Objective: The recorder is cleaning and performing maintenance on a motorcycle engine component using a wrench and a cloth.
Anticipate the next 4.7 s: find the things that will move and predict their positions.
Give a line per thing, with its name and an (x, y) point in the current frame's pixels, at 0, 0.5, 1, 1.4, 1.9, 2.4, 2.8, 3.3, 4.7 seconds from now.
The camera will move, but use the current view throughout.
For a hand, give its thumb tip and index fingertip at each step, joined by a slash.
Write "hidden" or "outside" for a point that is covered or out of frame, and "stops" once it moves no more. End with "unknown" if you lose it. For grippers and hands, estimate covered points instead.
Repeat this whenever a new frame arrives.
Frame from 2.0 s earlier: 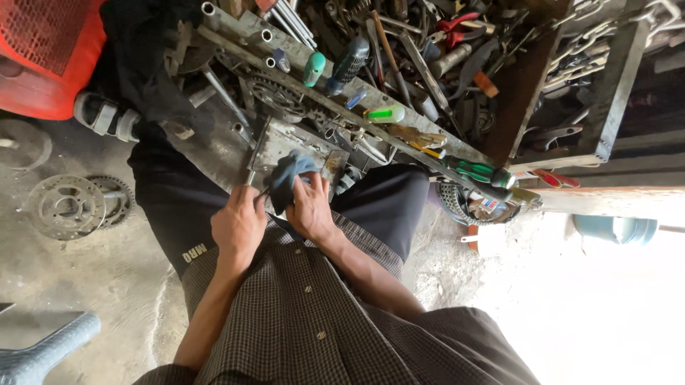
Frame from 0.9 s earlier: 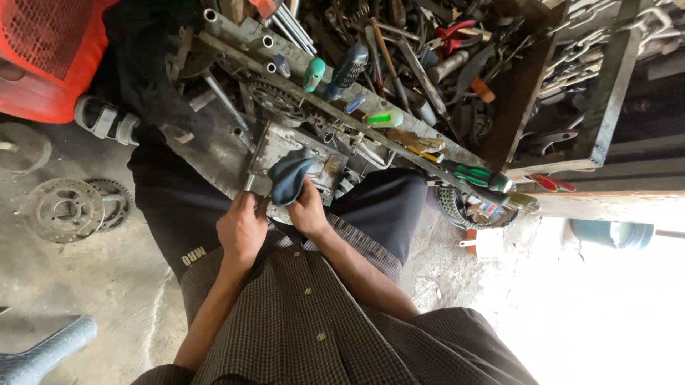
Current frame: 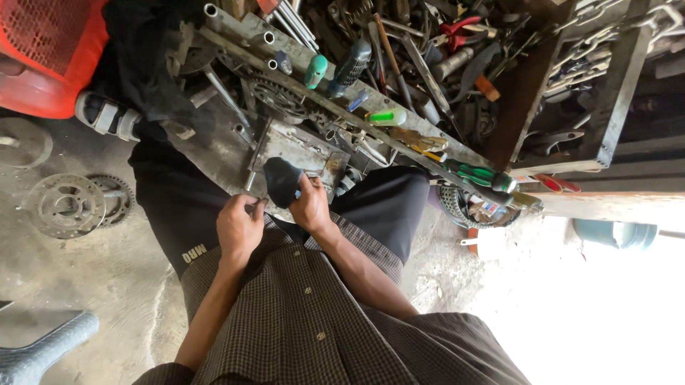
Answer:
dark blue cloth: (281, 180) (295, 174) (286, 182) (304, 178) (297, 182) (296, 177) (303, 171) (302, 179) (297, 194)
silver open-ended wrench: (260, 203) (259, 196) (269, 200) (272, 201) (285, 198) (283, 188) (289, 187) (291, 188) (294, 205)
left hand: (265, 201)/(253, 203) (259, 199)/(246, 202) (272, 203)/(263, 204) (273, 208)/(272, 209) (287, 214)/(280, 213) (275, 198)/(274, 201) (276, 204)/(274, 213) (283, 202)/(283, 209) (284, 174)/(289, 173)
right hand: (289, 192)/(290, 177) (303, 188)/(306, 166) (294, 186)/(291, 180) (316, 180)/(307, 170) (306, 182)/(298, 171) (301, 184)/(293, 181) (312, 171)/(307, 168) (305, 182)/(302, 180) (298, 203)/(291, 199)

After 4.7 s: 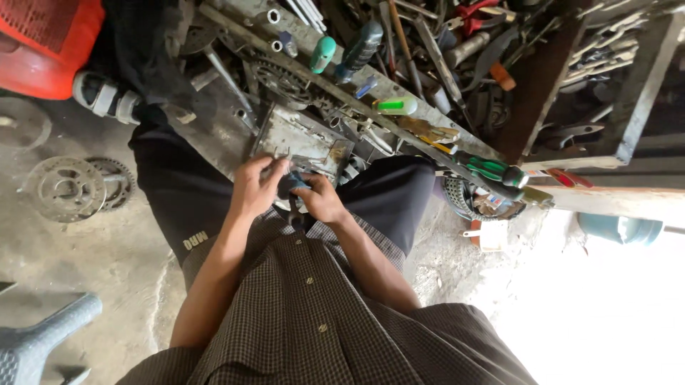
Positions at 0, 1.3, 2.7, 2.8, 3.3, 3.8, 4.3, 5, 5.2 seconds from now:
dark blue cloth: (294, 183) (303, 172) (302, 167) (301, 167) (312, 166) (311, 170) (308, 175) (304, 166) (297, 170)
silver open-ended wrench: (291, 195) hidden (281, 192) (282, 193) (292, 183) (297, 189) (287, 178) (292, 175) (287, 178)
left hand: (282, 162)/(286, 161) (267, 183)/(264, 176) (286, 187)/(284, 179) (286, 188)/(285, 182) (284, 194)/(288, 205) (293, 200)/(292, 189) (280, 190)/(289, 191) (278, 184)/(284, 192) (272, 180)/(276, 185)
right hand: (295, 191)/(288, 188) (331, 181)/(323, 175) (298, 173)/(297, 163) (298, 171)/(297, 162) (313, 169)/(307, 166) (320, 163)/(309, 163) (315, 160)/(302, 160) (304, 162)/(295, 164) (301, 164)/(292, 160)

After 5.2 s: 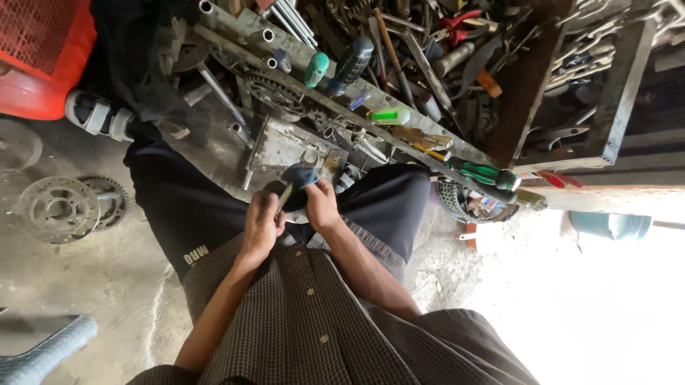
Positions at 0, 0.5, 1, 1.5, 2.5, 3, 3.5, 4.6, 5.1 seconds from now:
dark blue cloth: (296, 184) (288, 187) (288, 190) (306, 193) (312, 162) (319, 173) (308, 180) (315, 181) (306, 190)
silver open-ended wrench: (287, 192) (280, 165) (272, 157) (214, 127) (285, 194) (281, 182) (296, 197) (298, 199) (295, 190)
left hand: (273, 194)/(276, 199) (276, 163)/(281, 164) (269, 144)/(279, 148) (223, 142)/(228, 146) (265, 194)/(285, 221) (267, 198)/(274, 225) (281, 204)/(287, 230) (295, 213)/(288, 223) (282, 204)/(283, 227)
right hand: (301, 178)/(292, 175) (289, 192)/(283, 196) (289, 188)/(280, 188) (326, 179)/(307, 191) (307, 159)/(304, 153) (320, 168)/(314, 171) (298, 174)/(296, 190) (316, 167)/(317, 182) (309, 177)/(307, 182)

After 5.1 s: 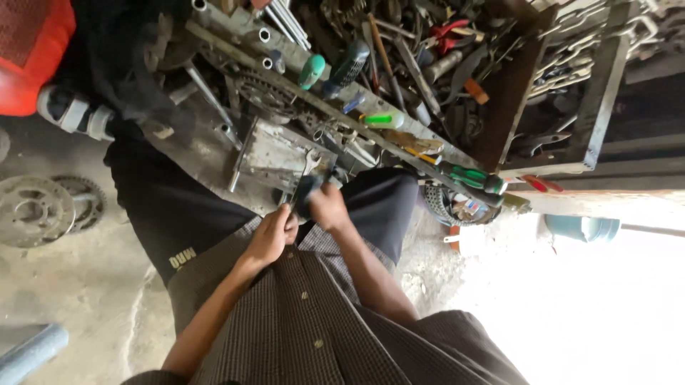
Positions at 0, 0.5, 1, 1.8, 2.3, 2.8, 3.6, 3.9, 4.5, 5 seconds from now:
dark blue cloth: (308, 192) (321, 178) (319, 184) (288, 200) (311, 182) (321, 167) (328, 181) (338, 188) (311, 186) (338, 177)
silver open-ended wrench: (298, 192) (310, 190) (290, 189) (296, 188) (295, 211) (296, 206) (291, 210) (302, 199) (308, 208) (280, 195)
left hand: (285, 206)/(285, 230) (293, 219)/(292, 242) (277, 207)/(278, 233) (282, 212)/(271, 231) (286, 217)/(274, 243) (277, 214)/(266, 239) (269, 226)/(259, 248) (282, 224)/(273, 236) (301, 227)/(290, 229) (264, 214)/(256, 217)
right hand: (312, 179)/(309, 184) (330, 166)/(322, 173) (335, 168)/(314, 175) (286, 185)/(292, 199) (321, 159)/(315, 172) (320, 158)/(312, 171) (331, 167)/(327, 181) (359, 157)/(350, 174) (331, 162)/(313, 163) (344, 160)/(342, 157)

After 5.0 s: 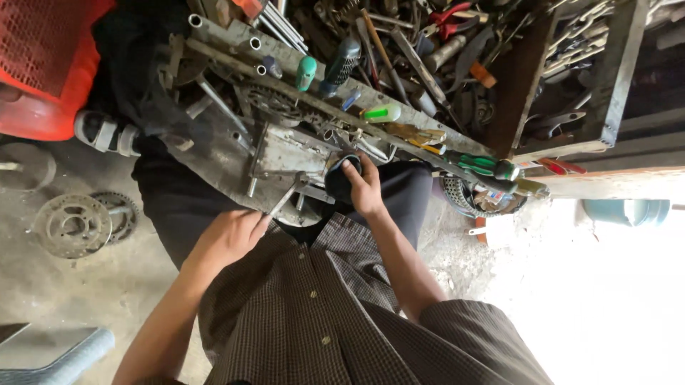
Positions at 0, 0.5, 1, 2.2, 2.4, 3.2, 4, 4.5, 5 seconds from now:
dark blue cloth: (340, 180) (305, 186) (282, 184) (270, 197) (272, 196) (263, 173) (281, 174) (281, 108) (282, 189)
silver open-ended wrench: (283, 201) (281, 199) hidden (255, 174) (245, 169) (241, 143) (245, 108) (265, 153) (264, 163)
left hand: (268, 220)/(261, 224) (273, 206)/(265, 213) (268, 202)/(263, 213) (254, 174)/(253, 167) (233, 158)/(234, 152) (234, 136)/(242, 129) (247, 139)/(258, 138) (243, 149)/(248, 147) (262, 163)/(247, 153)
right hand: (345, 163)/(343, 161) (318, 169)/(318, 154) (297, 207)/(284, 193) (269, 189)/(278, 192) (270, 187)/(282, 191) (269, 175)/(267, 178) (291, 159)/(281, 156) (315, 151)/(287, 138) (270, 186)/(267, 174)

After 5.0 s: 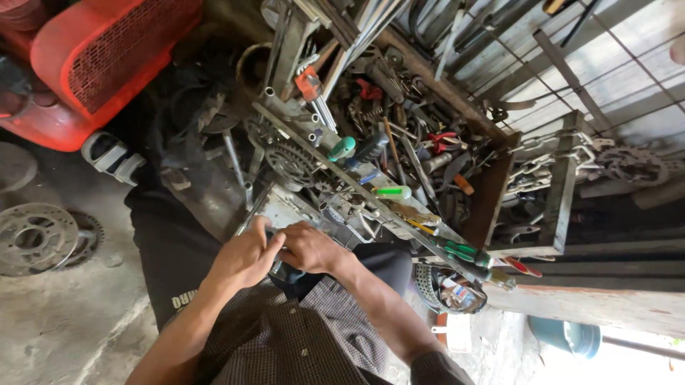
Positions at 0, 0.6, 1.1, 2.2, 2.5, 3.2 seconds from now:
dark blue cloth: (287, 262) (293, 267) (302, 252) (264, 216) (246, 212) (229, 203)
silver open-ended wrench: (276, 235) (273, 245) (284, 254) (189, 213) (182, 217) (207, 206)
left hand: (278, 234)/(263, 224) (267, 237)/(264, 234) (274, 262)/(262, 253) (161, 225)/(175, 231) (155, 234)/(172, 238) (178, 227)/(195, 230)
right hand: (277, 257)/(277, 246) (298, 253)/(295, 249) (302, 242)/(305, 232) (272, 218)/(277, 213) (248, 202)/(258, 192) (218, 216)/(217, 216)

